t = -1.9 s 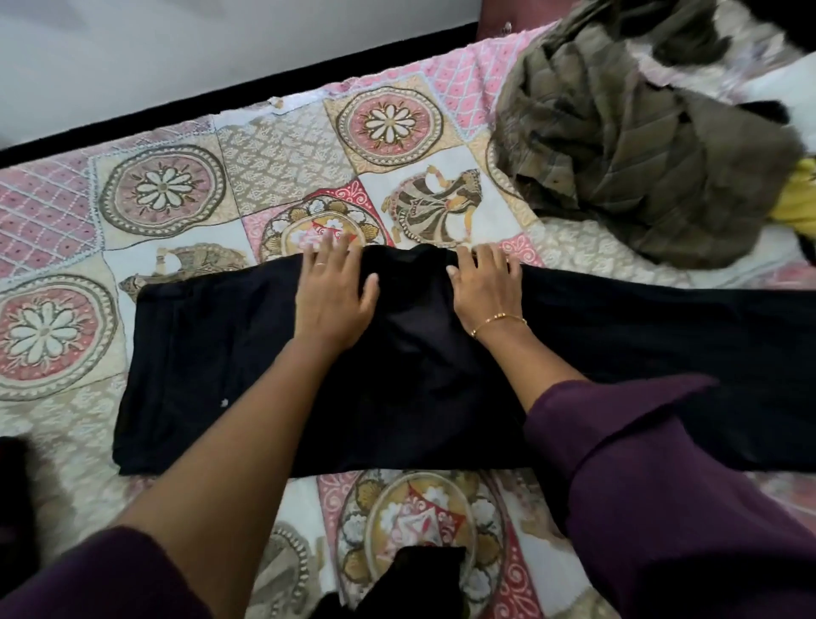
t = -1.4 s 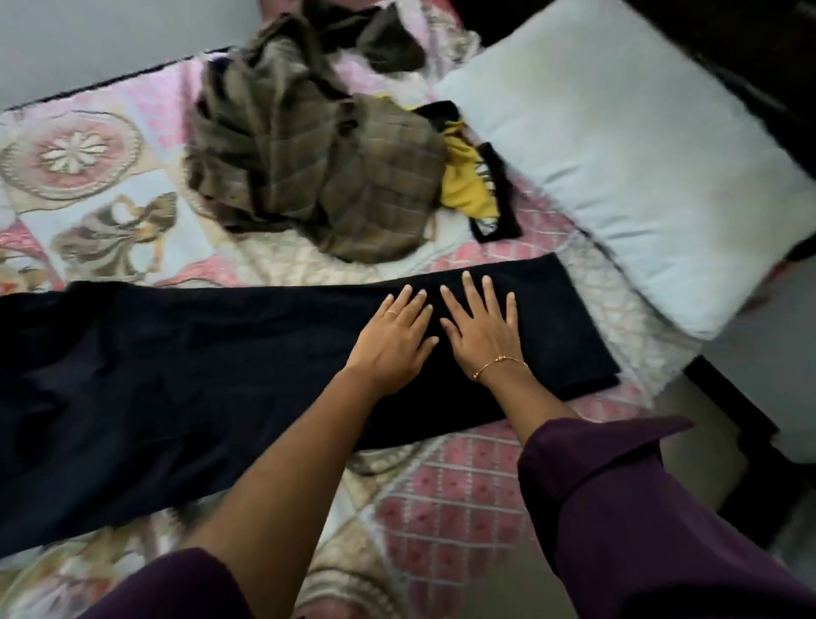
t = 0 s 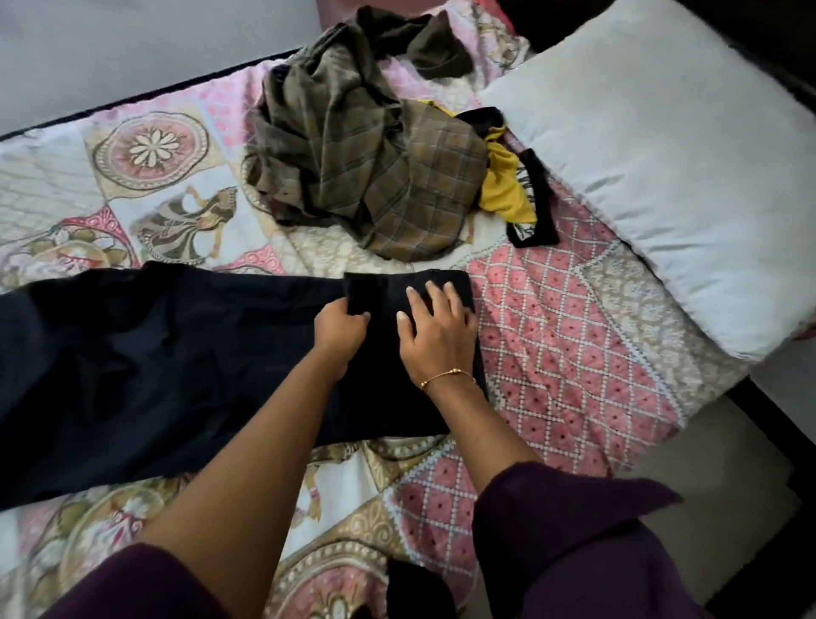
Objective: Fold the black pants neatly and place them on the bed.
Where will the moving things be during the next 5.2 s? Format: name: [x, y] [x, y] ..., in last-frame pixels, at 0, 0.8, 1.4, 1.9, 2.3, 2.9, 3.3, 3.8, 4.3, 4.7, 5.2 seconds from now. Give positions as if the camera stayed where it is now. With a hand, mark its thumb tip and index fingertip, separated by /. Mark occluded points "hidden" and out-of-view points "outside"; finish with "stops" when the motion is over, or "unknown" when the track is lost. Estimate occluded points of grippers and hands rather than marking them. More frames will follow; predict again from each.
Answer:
black pants: [204, 370] [197, 376] [69, 398] [58, 398] [73, 392] [60, 394] outside outside outside stops
left hand: [364, 312]/[369, 309] [386, 341]/[356, 299] [252, 286]/[289, 303] [143, 328]/[131, 300] [187, 361]/[193, 311] [197, 364]/[180, 317] outside outside outside outside outside
right hand: [399, 309]/[408, 293] [420, 332]/[442, 301] [242, 306]/[274, 290] [169, 332]/[186, 293] [203, 356]/[211, 317] [225, 333]/[244, 322] outside outside outside outside outside/[2, 327]

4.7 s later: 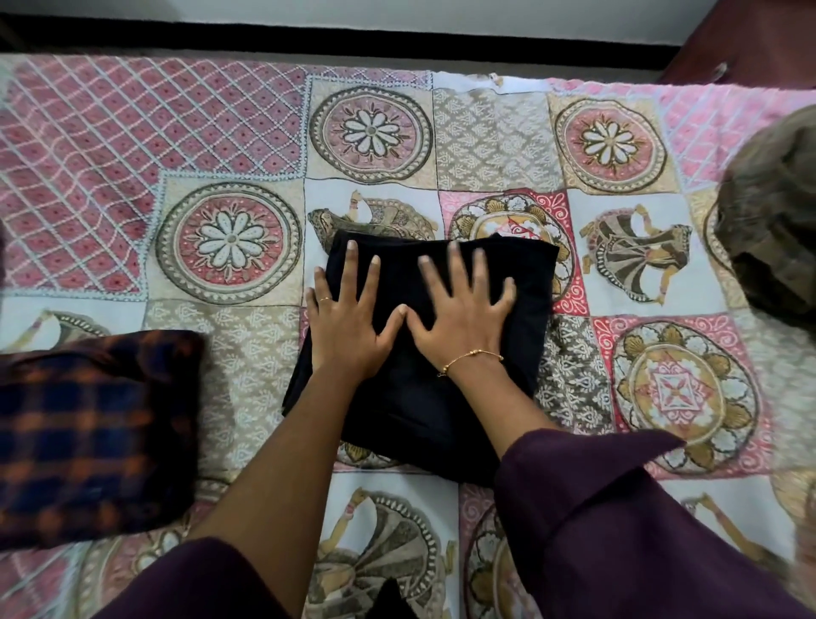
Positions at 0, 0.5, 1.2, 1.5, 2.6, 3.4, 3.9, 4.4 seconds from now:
black pants: [421, 351] [421, 351] [426, 354] [420, 357] hidden outside outside outside
left hand: [401, 308]/[371, 258] [401, 310]/[371, 259] [374, 341]/[360, 342] [385, 318]/[372, 305] unknown
right hand: [417, 299]/[445, 250] [418, 321]/[470, 280] [411, 362]/[451, 315] [417, 337]/[435, 325] unknown

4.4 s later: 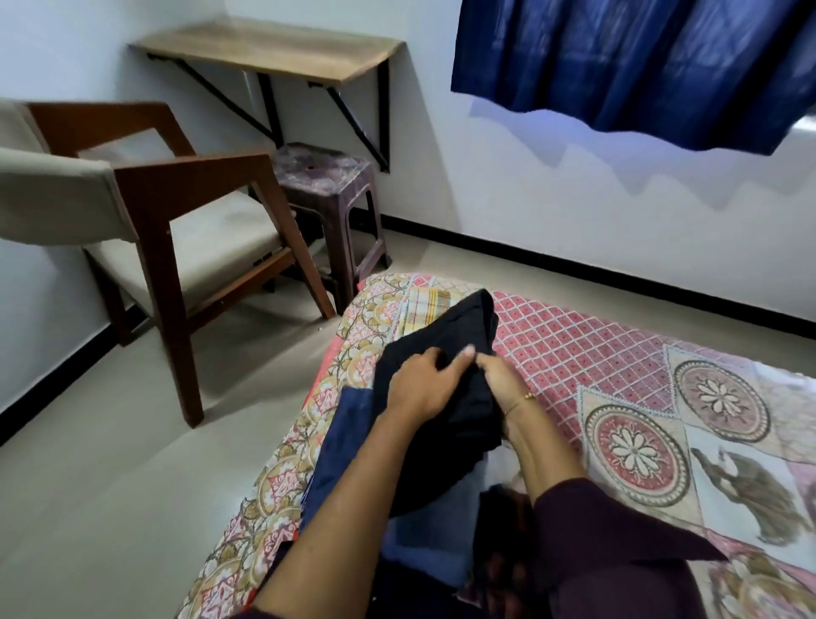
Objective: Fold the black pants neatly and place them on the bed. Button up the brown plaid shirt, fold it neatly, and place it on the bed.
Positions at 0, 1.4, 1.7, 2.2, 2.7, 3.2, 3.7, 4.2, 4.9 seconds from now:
black pants: [440, 396] [407, 450] stops
left hand: [481, 340]/[459, 353] [398, 458]/[380, 420] [397, 458]/[378, 414] [509, 512]/[498, 455] outside unknown
right hand: [464, 352]/[451, 353] [411, 466]/[436, 431] [407, 462]/[430, 428] [537, 532]/[550, 481] outside unknown

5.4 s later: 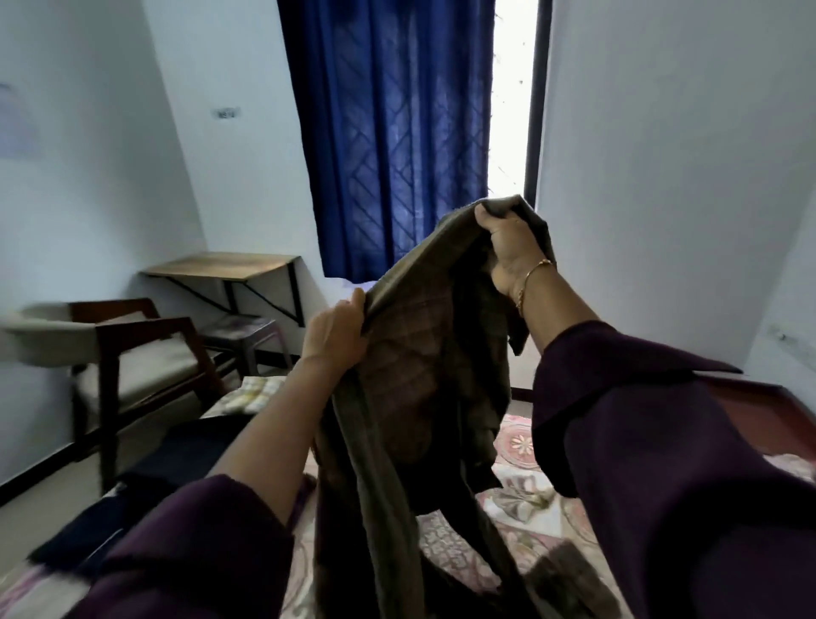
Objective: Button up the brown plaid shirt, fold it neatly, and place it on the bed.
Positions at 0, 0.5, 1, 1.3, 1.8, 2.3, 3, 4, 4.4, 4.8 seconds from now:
brown plaid shirt: [421, 396] [357, 434] [346, 377] [354, 359] [386, 366] [401, 391] [406, 363] [430, 377] [409, 355] [423, 305]
left hand: [365, 326]/[350, 304] [289, 271]/[311, 266] [250, 208]/[255, 207] [259, 224]/[266, 217] [324, 231]/[332, 233] [357, 306]/[370, 298] [349, 248]/[359, 244] [392, 278]/[398, 280] [380, 184]/[381, 183] [372, 128]/[362, 128]
right hand: [462, 208]/[457, 206] [324, 309]/[335, 320] [361, 262]/[347, 266] [359, 220]/[352, 230] [404, 209]/[388, 206] [407, 238]/[392, 229] [433, 201]/[427, 202] [416, 224]/[414, 240] [399, 275]/[401, 269] [474, 176]/[474, 170]

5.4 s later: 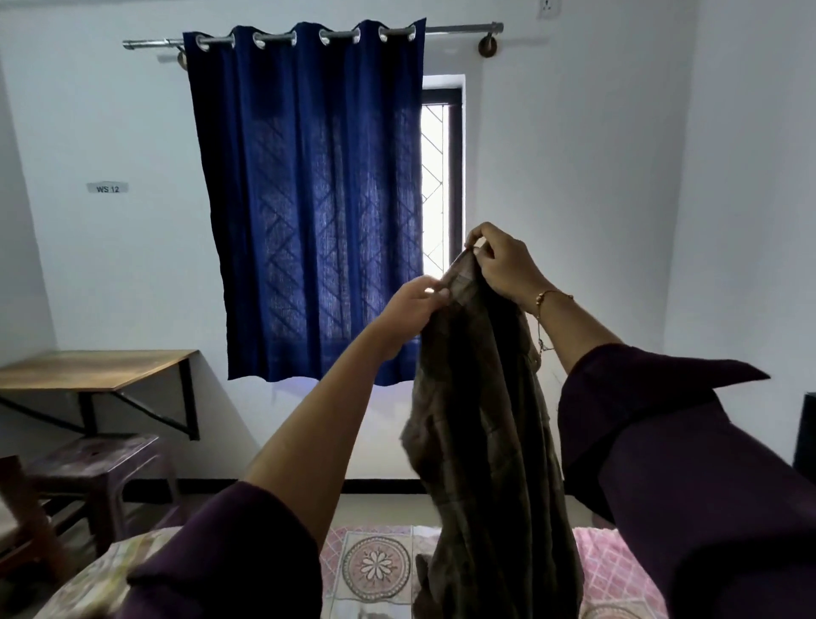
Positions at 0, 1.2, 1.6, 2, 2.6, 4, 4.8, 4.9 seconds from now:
brown plaid shirt: [487, 447] [449, 478] [424, 510] [433, 547] outside outside outside outside
left hand: [442, 291]/[447, 300] [394, 304]/[378, 316] [365, 402]/[356, 390] [295, 410]/[304, 407] [334, 427]/[339, 432] [411, 484]/[394, 491] outside outside
right hand: [477, 252]/[472, 248] [486, 331]/[491, 330] [482, 350]/[492, 361] [515, 420]/[518, 407] [517, 401]/[517, 411] [469, 499]/[493, 488] outside outside

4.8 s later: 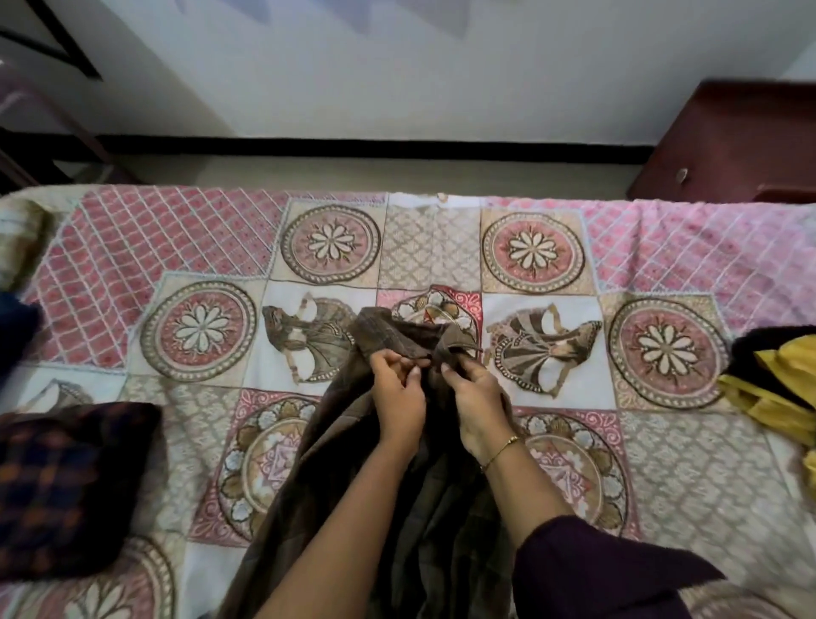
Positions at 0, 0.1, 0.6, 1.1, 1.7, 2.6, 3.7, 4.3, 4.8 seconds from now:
brown plaid shirt: [414, 485] [414, 475] [406, 478] [397, 491] [397, 492] [398, 497] [395, 501] [391, 507] [390, 507]
left hand: [416, 371]/[405, 360] [419, 369]/[395, 363] [417, 362]/[403, 355] [425, 355]/[420, 359] [432, 402]/[430, 387] [451, 384]/[453, 373] [430, 405]/[433, 397] stops
right hand: [438, 367]/[433, 350] [437, 369]/[432, 350] [432, 369]/[432, 356] [455, 375]/[456, 361] [445, 393]/[451, 385] [454, 389]/[459, 388] [444, 397]/[439, 394] [440, 403]/[436, 403] [443, 408]/[436, 405]

